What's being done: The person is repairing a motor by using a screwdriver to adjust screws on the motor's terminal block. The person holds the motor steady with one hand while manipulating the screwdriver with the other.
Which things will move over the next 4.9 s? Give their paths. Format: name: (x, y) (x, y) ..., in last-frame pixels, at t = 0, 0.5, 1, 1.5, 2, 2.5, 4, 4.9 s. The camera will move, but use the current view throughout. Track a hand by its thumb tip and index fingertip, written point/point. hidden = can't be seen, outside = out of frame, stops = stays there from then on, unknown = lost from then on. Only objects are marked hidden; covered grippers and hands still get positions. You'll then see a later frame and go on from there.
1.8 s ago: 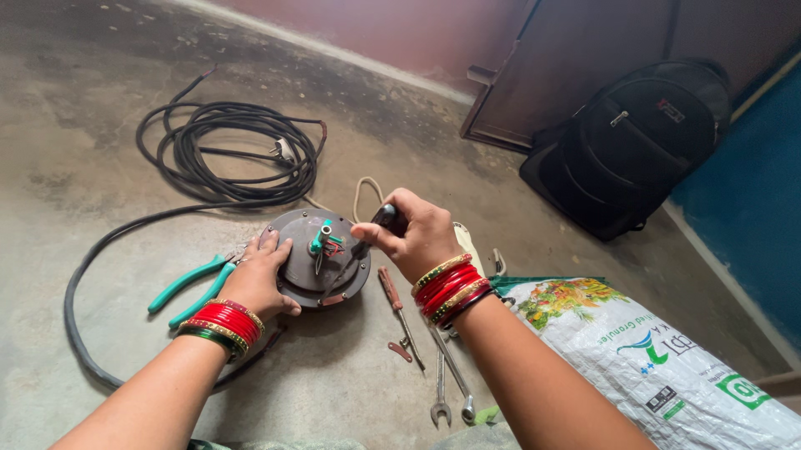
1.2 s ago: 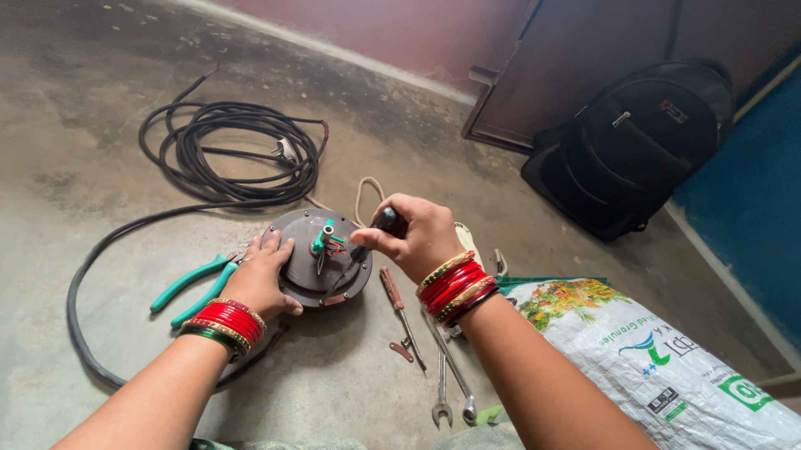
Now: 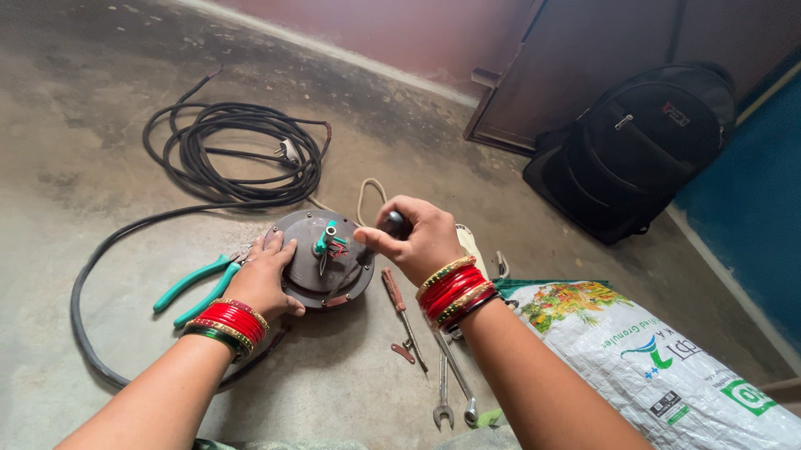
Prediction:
black-handled screwdriver: (372, 247) (365, 242) (368, 243) (368, 241) (355, 245) (358, 248) (383, 269) (413, 248)
left hand: (297, 314)/(292, 240) (298, 315)/(292, 241) (298, 314)/(293, 240) (304, 310)/(299, 248) (357, 269)/(359, 268) (356, 273)/(364, 269) (289, 297)/(287, 251) (314, 300)/(272, 242)
right hand: (359, 235)/(384, 225) (364, 240)/(368, 211) (368, 239)/(372, 207) (350, 216)/(390, 228) (327, 219)/(378, 233) (363, 240)/(366, 215) (397, 245)/(440, 270) (432, 250)/(439, 250)

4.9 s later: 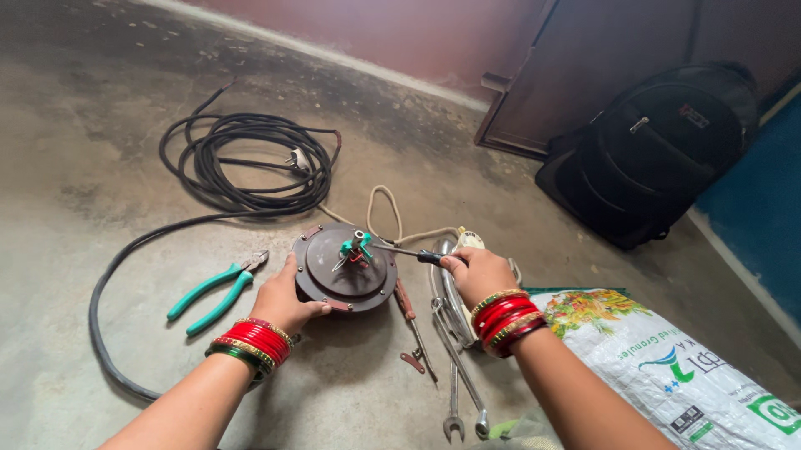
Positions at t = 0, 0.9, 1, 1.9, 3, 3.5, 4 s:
black-handled screwdriver: (425, 256) (415, 240) (414, 239) (417, 232) (374, 211) (379, 205) (380, 206)
left hand: (328, 309)/(286, 251) (311, 293)/(295, 249) (305, 288)/(294, 249) (319, 296)/(290, 252) (324, 308)/(297, 251) (319, 301)/(300, 253) (314, 295)/(301, 252)
right hand: (445, 258)/(452, 258) (432, 241)/(441, 245) (428, 240)/(440, 246) (439, 229)/(449, 231) (366, 197)/(381, 173) (360, 168)/(403, 180) (386, 192)/(380, 176)

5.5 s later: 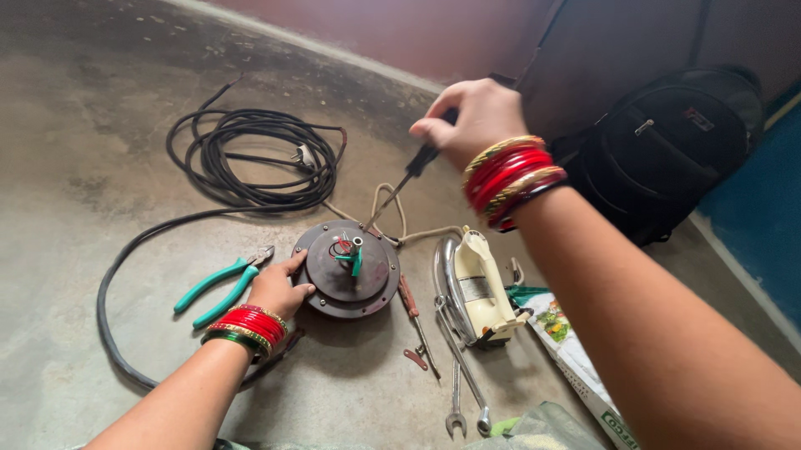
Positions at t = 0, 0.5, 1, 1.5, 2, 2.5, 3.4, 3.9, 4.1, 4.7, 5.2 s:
black-handled screwdriver: (417, 165) (448, 219) (426, 198) (338, 230) (325, 242) (322, 245) stops
small reddish metal plate: (417, 359) (417, 359) (417, 359) (417, 359) hidden hidden (366, 305) stops
left hand: (311, 289)/(302, 250) (302, 274)/(294, 245) (317, 239)/(298, 206) (319, 244)/(319, 244) (310, 258)/(315, 260) (313, 259)/(317, 262) (313, 261)/(317, 262) (314, 260)/(317, 263) (314, 260)/(317, 263) (312, 260)/(317, 262) (304, 267)/(315, 261)
right hand: (417, 128)/(437, 120) (466, 206)/(479, 201) (442, 196)/(452, 187) (400, 252)/(428, 215) (414, 346)/(412, 344) (402, 329)/(403, 320) (375, 306)/(383, 296) (376, 337)/(361, 301) (377, 335)/(362, 303) (418, 316)/(413, 292) (422, 338)/(420, 328)

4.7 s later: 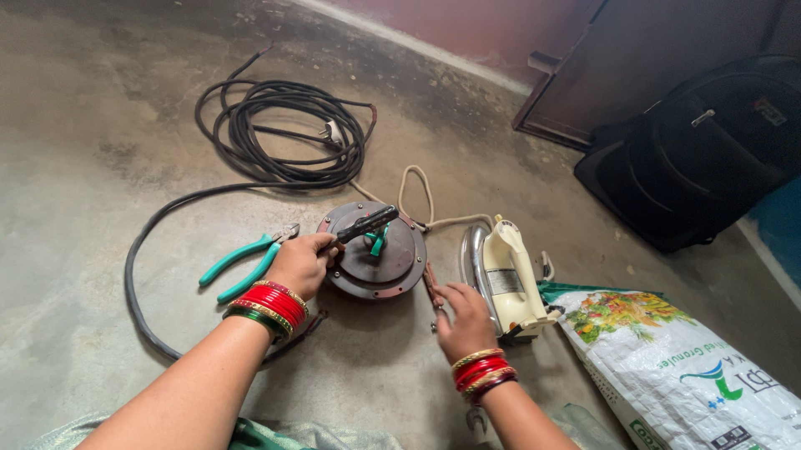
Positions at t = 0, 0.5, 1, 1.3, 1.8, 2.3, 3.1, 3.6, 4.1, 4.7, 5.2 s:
black-handled screwdriver: (347, 234) (348, 237) (346, 234) (346, 236) (346, 237) (346, 239) (349, 240) (348, 241) (391, 257) (443, 248) (435, 258)
left hand: (337, 247)/(341, 249) (327, 253)/(339, 248) (334, 246)/(337, 248) (336, 249)/(338, 247) (337, 247)/(340, 244) (337, 250)/(341, 248) (339, 255)/(342, 246) (337, 256)/(341, 249) (371, 275)/(380, 265) (378, 294)/(365, 279) (378, 294)/(370, 286)
right hand: (441, 312)/(438, 287) (442, 333)/(441, 323) (433, 326)/(436, 317) (424, 296)/(422, 288) (388, 292)/(385, 286) (385, 290)/(378, 290) (379, 304)/(377, 299) (381, 311)/(382, 291) (398, 258)/(406, 243) (447, 241)/(458, 226) (440, 259)/(452, 241)

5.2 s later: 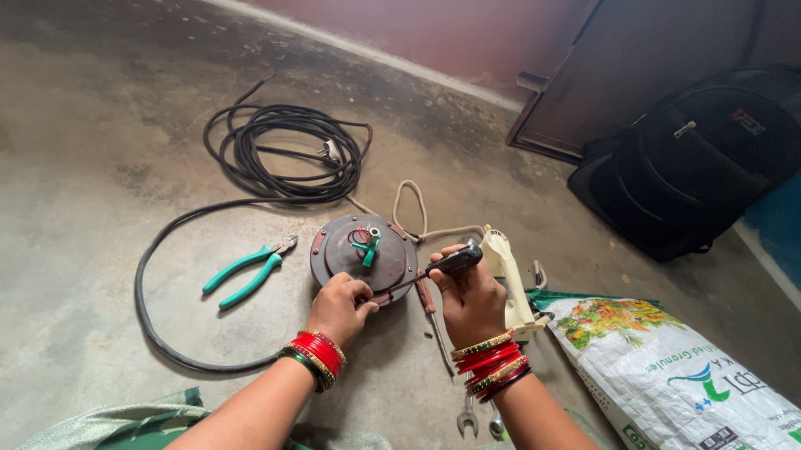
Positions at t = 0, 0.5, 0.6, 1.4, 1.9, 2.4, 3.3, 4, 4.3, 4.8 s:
black-handled screwdriver: (431, 270) (429, 273) (429, 272) (416, 270) (401, 260) (405, 256) (398, 257) (396, 254) (392, 253) (398, 254)
left hand: (377, 305)/(369, 296) (376, 306)/(369, 299) (377, 306)/(369, 298) (372, 303)/(369, 300) (375, 307)/(371, 297) (377, 292)/(379, 289) (376, 297)/(387, 286) (375, 283)/(388, 275) (382, 263)/(387, 241) (372, 270)/(383, 253)
right hand: (436, 270)/(447, 253) (434, 274)/(443, 257) (431, 273)/(442, 256) (416, 270)/(428, 251) (386, 254)/(419, 252) (400, 247)/(423, 198) (403, 245)/(407, 214) (402, 237)/(407, 207) (381, 232)/(415, 212) (395, 232)/(407, 204)

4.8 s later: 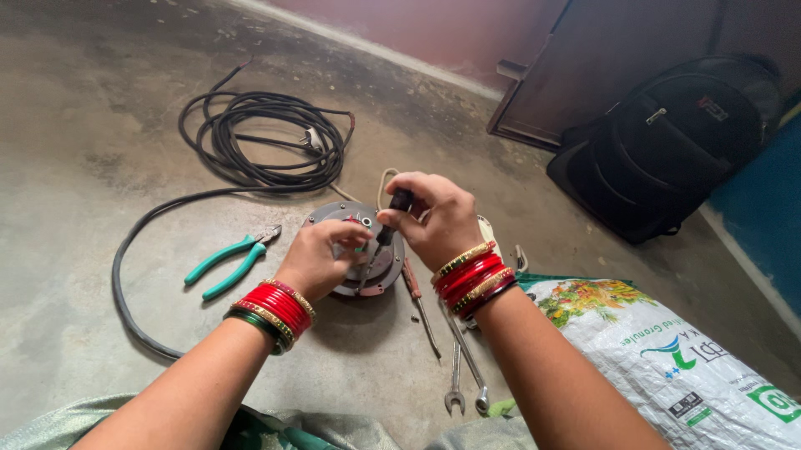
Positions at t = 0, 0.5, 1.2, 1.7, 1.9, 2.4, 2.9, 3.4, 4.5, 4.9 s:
black-handled screwdriver: (384, 235) (385, 235) (395, 237) (393, 241) (397, 237) (400, 236) (395, 236) (395, 236) (398, 238) (403, 242)
left hand: (359, 253)/(370, 236) (327, 294)/(325, 241) stops
right hand: (380, 213)/(392, 185) (413, 219)/(384, 201) (406, 224)/(419, 205) (400, 232)/(416, 210) (400, 230)/(388, 202) (419, 231)/(398, 202) (404, 228)/(390, 194) (416, 229)/(396, 198) (418, 230)/(397, 203) (403, 236)/(417, 216)

